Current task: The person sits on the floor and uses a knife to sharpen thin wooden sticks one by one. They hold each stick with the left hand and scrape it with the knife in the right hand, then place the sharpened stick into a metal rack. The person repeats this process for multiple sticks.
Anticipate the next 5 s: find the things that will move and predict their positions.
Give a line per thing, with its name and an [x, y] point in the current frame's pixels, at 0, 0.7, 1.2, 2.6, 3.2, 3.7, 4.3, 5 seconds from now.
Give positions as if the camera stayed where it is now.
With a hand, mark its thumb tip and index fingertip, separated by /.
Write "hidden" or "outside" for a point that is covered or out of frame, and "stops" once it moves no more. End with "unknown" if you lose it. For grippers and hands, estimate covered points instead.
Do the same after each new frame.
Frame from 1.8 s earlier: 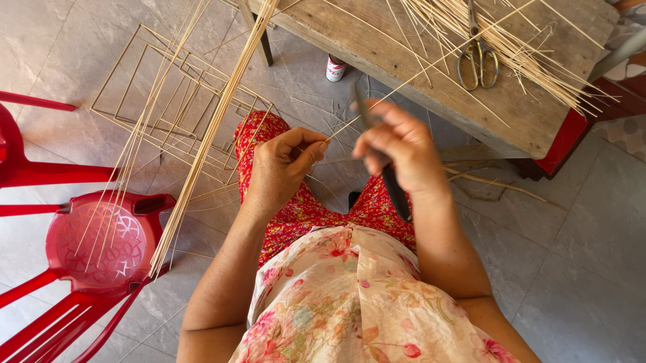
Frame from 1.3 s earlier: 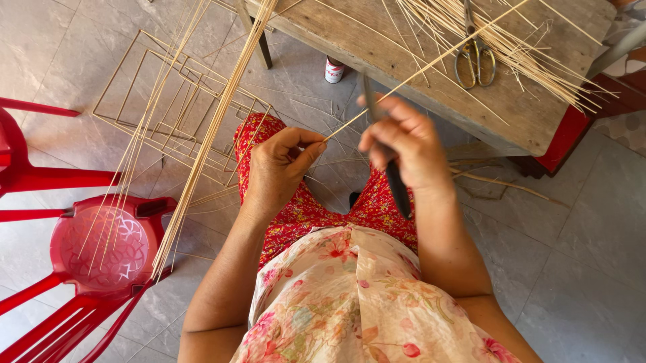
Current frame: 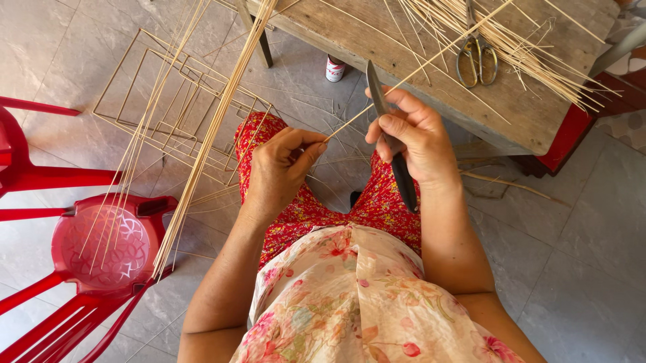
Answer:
black-handled knife: [391, 138] [357, 163] [401, 130] [371, 152] [423, 118] [418, 122] [411, 127] [396, 130]
thin wooden stick: [419, 70] [412, 63] [414, 70] [402, 64] [415, 76] [400, 79] [153, 117] [145, 131]
left hand: [324, 146]/[323, 139] [324, 143]/[321, 136] [318, 150]/[317, 145] [316, 149]/[318, 148] [298, 167]/[301, 160] [270, 165]/[273, 158] [130, 204]/[128, 197] [126, 215]/[121, 212]
right hand: [380, 118]/[367, 95] [347, 144]/[334, 121] [396, 104]/[387, 80] [358, 130]/[345, 111] [420, 88]/[411, 65] [417, 91]/[412, 64] [409, 96]/[403, 74] [391, 99]/[383, 81]

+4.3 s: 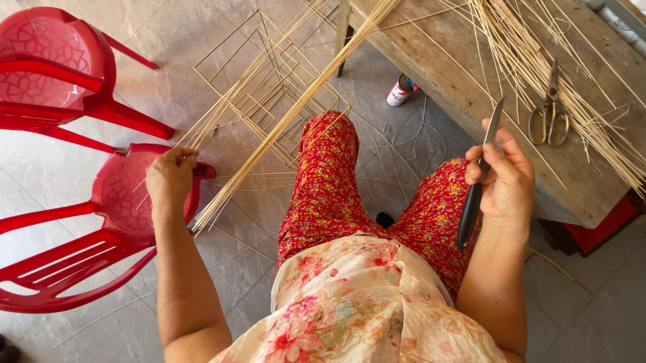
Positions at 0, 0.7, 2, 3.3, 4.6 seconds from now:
black-handled knife: [479, 173] [464, 171] [442, 181] [439, 182] [470, 175]
thin wooden stick: [240, 89] [227, 99] hidden hidden hidden
thin wooden stick: hidden hidden [301, 108] [365, 139] [372, 165]
left hand: [192, 157]/[192, 151] [183, 167]/[179, 163] [282, 118]/[281, 117] [312, 165]/[314, 160] [351, 171]/[355, 165]
right hand: [489, 145]/[487, 124] [471, 142]/[466, 124] [446, 152]/[439, 139] [443, 159]/[444, 125] [471, 152]/[465, 132]

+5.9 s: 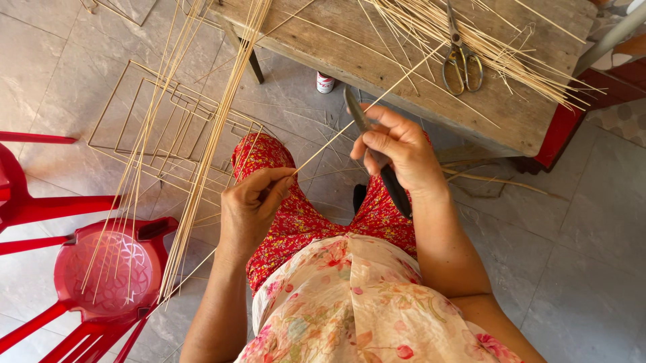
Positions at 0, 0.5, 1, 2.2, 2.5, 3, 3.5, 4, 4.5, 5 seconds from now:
black-handled knife: [376, 153] [395, 140] [384, 153] [391, 150] [388, 153] [411, 142] [420, 130] [380, 153] [389, 145] [377, 148]
thin wooden stick: [301, 167] [291, 176] [296, 171] [306, 175] [308, 172] [305, 178] [303, 177] [313, 161] stops
left hand: [290, 181]/[290, 172] [282, 186]/[282, 176] [286, 181]/[287, 171] [296, 180]/[302, 178] [300, 177]/[306, 174] [294, 184]/[302, 182] [298, 179]/[304, 176] [309, 166]/[307, 166] [312, 165]/[310, 165] [313, 163]/[311, 160]
right hand: [370, 134]/[359, 110] [392, 118]/[380, 97] [381, 130]/[366, 112] [381, 128]/[369, 108] [381, 136]/[368, 113] [404, 117]/[393, 93] [421, 102]/[416, 72] [368, 134]/[354, 116] [376, 127]/[363, 110] [366, 129]/[353, 111]

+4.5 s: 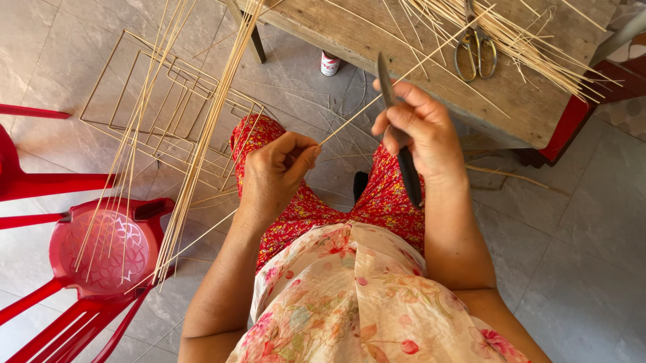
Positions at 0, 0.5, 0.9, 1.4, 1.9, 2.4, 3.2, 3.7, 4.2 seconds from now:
black-handled knife: [398, 131] [386, 134] [385, 138] [382, 143] [377, 147] [379, 146] [419, 115] [378, 142] [395, 127]
thin wooden stick: [318, 146] [320, 141] [321, 139] [323, 143] [323, 145] [328, 140] [334, 135] stops
right hand: [386, 111]/[372, 92] [375, 113]/[361, 93] [372, 118]/[359, 98] [367, 123]/[354, 106] [365, 127]/[353, 112] [369, 128]/[356, 110] [418, 85]/[410, 56] [364, 124]/[351, 101] [386, 104]/[375, 84]

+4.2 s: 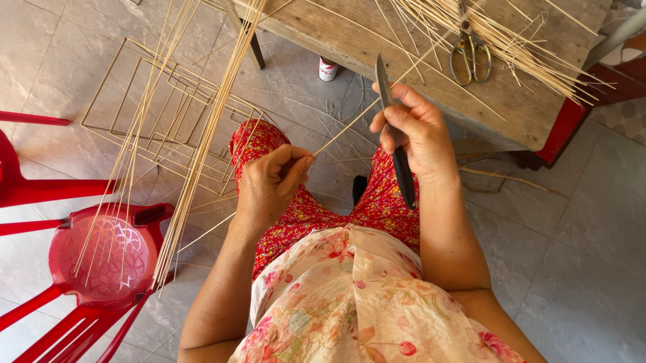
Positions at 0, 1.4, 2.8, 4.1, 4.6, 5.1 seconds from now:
black-handled knife: [395, 132] [404, 132] [391, 134] [392, 138] [385, 145] [382, 144]
thin wooden stick: [331, 140] [369, 115] [359, 116] [136, 167] [141, 174] [140, 145]
left hand: [309, 159]/[308, 160] [322, 153]/[322, 152] [308, 157]/[309, 157] [104, 185]/[104, 182] [125, 197]/[121, 196] [122, 195]/[118, 189]
right hand: [386, 109]/[374, 90] [396, 105]/[387, 86] [382, 110]/[371, 92] [391, 105]/[385, 82] [379, 115]/[372, 95] [378, 118]/[369, 116]

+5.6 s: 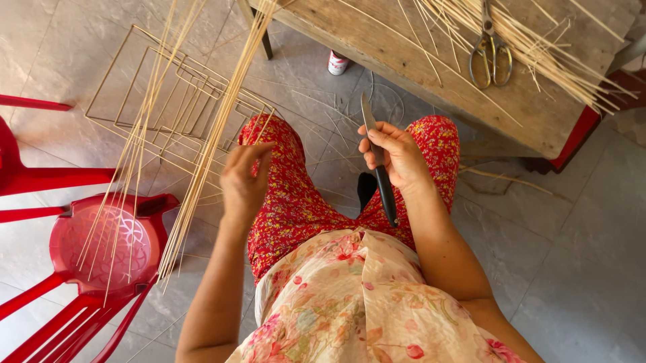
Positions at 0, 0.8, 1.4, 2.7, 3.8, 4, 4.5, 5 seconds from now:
black-handled knife: [378, 161] [379, 150] [375, 148] [380, 146] [378, 130] [372, 125] [379, 106] [382, 111]
thin wooden stick: hidden [281, 6] [313, 8] [363, 55] [352, 121] [351, 129] [346, 126] [357, 100]
left hand: [267, 151]/[269, 143] [301, 43]/[289, 5] [308, 40]/[309, 21] [360, 63]/[361, 67] [335, 164]/[343, 161] [318, 200]/[324, 202] [299, 194]/[305, 172] [346, 131]/[354, 113]
right hand: [374, 130]/[365, 131] [373, 128]/[367, 114] [368, 126]/[359, 118] [378, 114]/[367, 110] [369, 85]/[357, 79] [360, 87]/[354, 87] [369, 62]/[361, 62] [375, 64]/[367, 70]

